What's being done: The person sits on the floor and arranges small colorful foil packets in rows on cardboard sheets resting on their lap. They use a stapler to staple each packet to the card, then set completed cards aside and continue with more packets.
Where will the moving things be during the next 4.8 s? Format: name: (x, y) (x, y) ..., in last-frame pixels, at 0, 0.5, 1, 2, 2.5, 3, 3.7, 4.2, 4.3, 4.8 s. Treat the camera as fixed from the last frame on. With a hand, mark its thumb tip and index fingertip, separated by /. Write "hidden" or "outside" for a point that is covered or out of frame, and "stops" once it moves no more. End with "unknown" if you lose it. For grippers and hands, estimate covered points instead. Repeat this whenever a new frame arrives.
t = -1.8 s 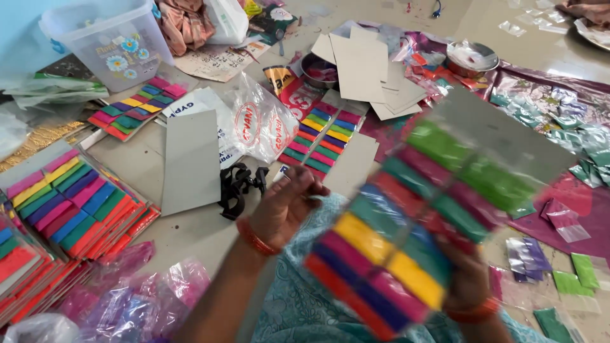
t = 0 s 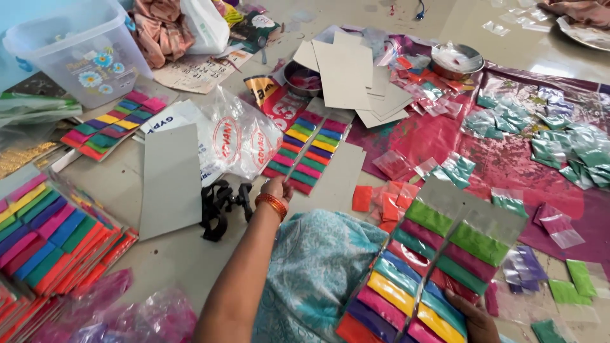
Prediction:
packet card with lime green top row: (426, 270) (420, 267) (416, 264) (392, 336) hidden hidden (390, 227) hidden hidden hidden
packet card with magenta and blue top rows: (310, 144) (305, 137) (309, 129) (422, 276) (420, 294) (416, 284) (401, 235) (379, 208) (370, 210) (223, 262)
left hand: (283, 175)/(284, 178) (274, 165)/(268, 184) (273, 158)/(266, 161) (345, 296)/(339, 274) (343, 329)/(321, 316) (386, 237)/(392, 230) (365, 232)/(367, 213) (353, 223)/(340, 194) (350, 228)/(331, 195) (252, 255)/(244, 232)

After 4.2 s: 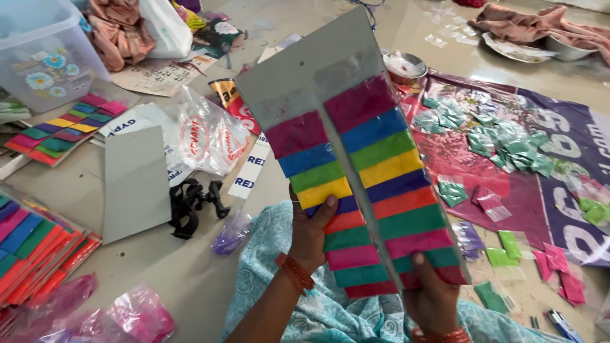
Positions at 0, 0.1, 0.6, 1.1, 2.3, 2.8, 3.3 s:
packet card with magenta and blue top rows: (350, 171) (343, 171) (248, 207) (59, 213) (9, 238) outside outside
left hand: (328, 199)/(314, 176) (325, 203)/(306, 176) (232, 238)/(223, 218) (45, 250)/(40, 233) outside (72, 208)/(62, 202) (51, 220)/(53, 209)
right hand: (424, 265)/(427, 234) (412, 264)/(418, 239) (322, 238)/(323, 218) (197, 241)/(196, 209) (271, 262)/(261, 255) (264, 262)/(253, 258) (267, 258)/(253, 253)

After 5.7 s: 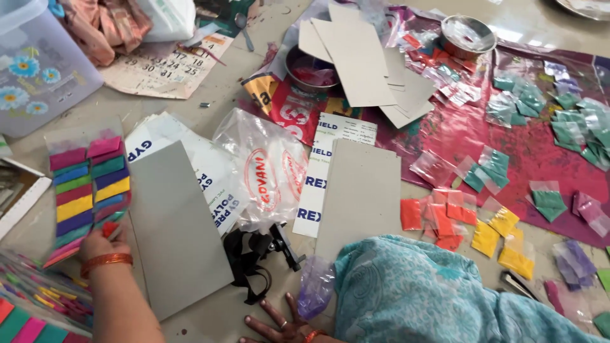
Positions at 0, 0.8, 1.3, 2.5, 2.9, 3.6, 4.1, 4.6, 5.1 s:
packet card with mismatched color rows: (88, 191) (385, 245) outside (442, 337) outside outside outside outside outside
small blue packet: hidden (345, 288) outside outside outside outside outside outside outside
left hand: (94, 217)/(95, 212) (287, 338)/(271, 307) outside/(339, 340) outside outside outside/(326, 333) outside outside/(442, 333) outside/(458, 319)
right hand: (261, 337)/(240, 337) (520, 266)/(455, 253) (548, 318)/(516, 298) (523, 305)/(510, 286) (552, 309)/(540, 291) outside outside outside outside

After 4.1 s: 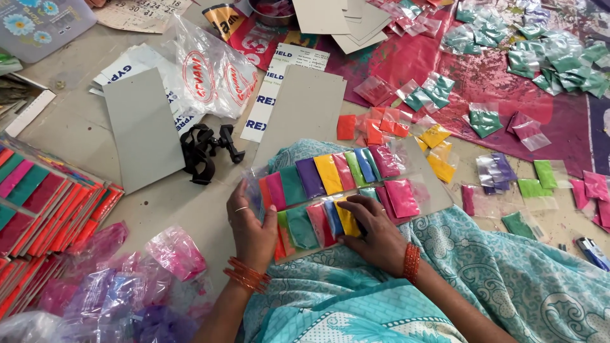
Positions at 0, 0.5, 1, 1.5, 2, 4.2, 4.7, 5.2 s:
packet card with mismatched color rows: (343, 197) (348, 191) (355, 190) (352, 193) (350, 193) (365, 183) (362, 184) (356, 180)
small blue packet: (333, 219) (343, 215) (351, 219) (371, 216) (397, 202) hidden hidden outside
left hand: (274, 206)/(250, 184) (331, 205)/(323, 180) (342, 207)/(337, 171) (349, 198)/(345, 183) (355, 219)/(356, 194) (297, 176)/(295, 174) (281, 174)/(279, 173) (288, 187)/(285, 184)
right hand: (341, 240)/(340, 204) (374, 221)/(372, 196) (386, 223)/(369, 196) (361, 226)/(367, 208) (395, 208)/(398, 197) unknown

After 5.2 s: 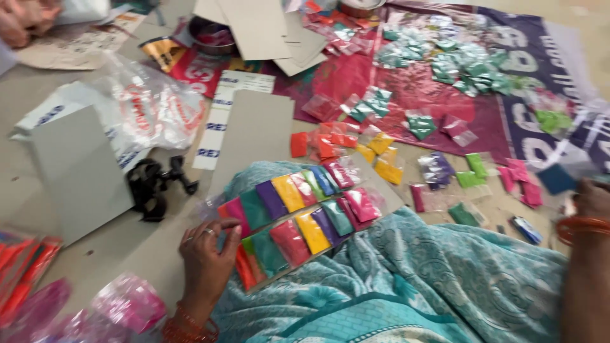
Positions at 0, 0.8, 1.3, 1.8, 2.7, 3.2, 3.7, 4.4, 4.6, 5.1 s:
packet card with mismatched color rows: (305, 214) (304, 216) (307, 229) stops
small blue packet: (557, 177) (517, 179) (402, 221) (393, 235) (395, 253) (387, 237) (387, 237) (377, 241) (386, 227) (392, 246)
small clear plastic pouch: (570, 162) (538, 169) (481, 193) (405, 225) (396, 239) (398, 234) (397, 234) (401, 235) (397, 231) (391, 240)
left hand: (238, 227)/(235, 225) (275, 234)/(272, 226) (409, 231)/(407, 213) (382, 217)/(393, 225) (393, 232)/(389, 243) (389, 232)/(388, 222) (393, 240)/(381, 236) (379, 231)/(381, 228) (397, 237)/(370, 226) (382, 241)/(373, 243)
right hand: (583, 183)/(576, 196) (546, 182)/(541, 184) (463, 202)/(439, 207) (426, 222)/(417, 220) (403, 226)/(409, 231) (413, 221)/(405, 222) (400, 243)/(405, 237) (409, 245)/(405, 244) (401, 246)/(408, 248) (397, 248)/(406, 251)

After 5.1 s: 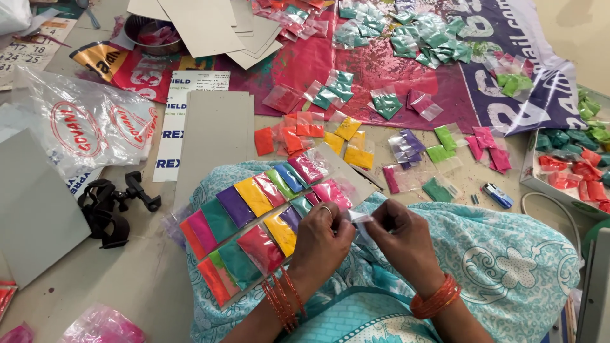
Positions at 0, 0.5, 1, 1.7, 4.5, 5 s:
small blue packet: (358, 221) (357, 218) (367, 224) (382, 206) (465, 163) (467, 171)
small clear plastic pouch: (356, 216) (357, 215) (364, 220) (321, 205) (204, 152) (204, 152)
left hand: (347, 218)/(339, 221) (353, 222)/(346, 226) (362, 223)/(354, 232) (290, 204)/(292, 195) unknown
right hand: (364, 222)/(373, 225) (373, 224)/(370, 223) (368, 232)/(363, 220) (399, 204)/(393, 199) (475, 159)/(476, 163) (473, 154)/(481, 150)

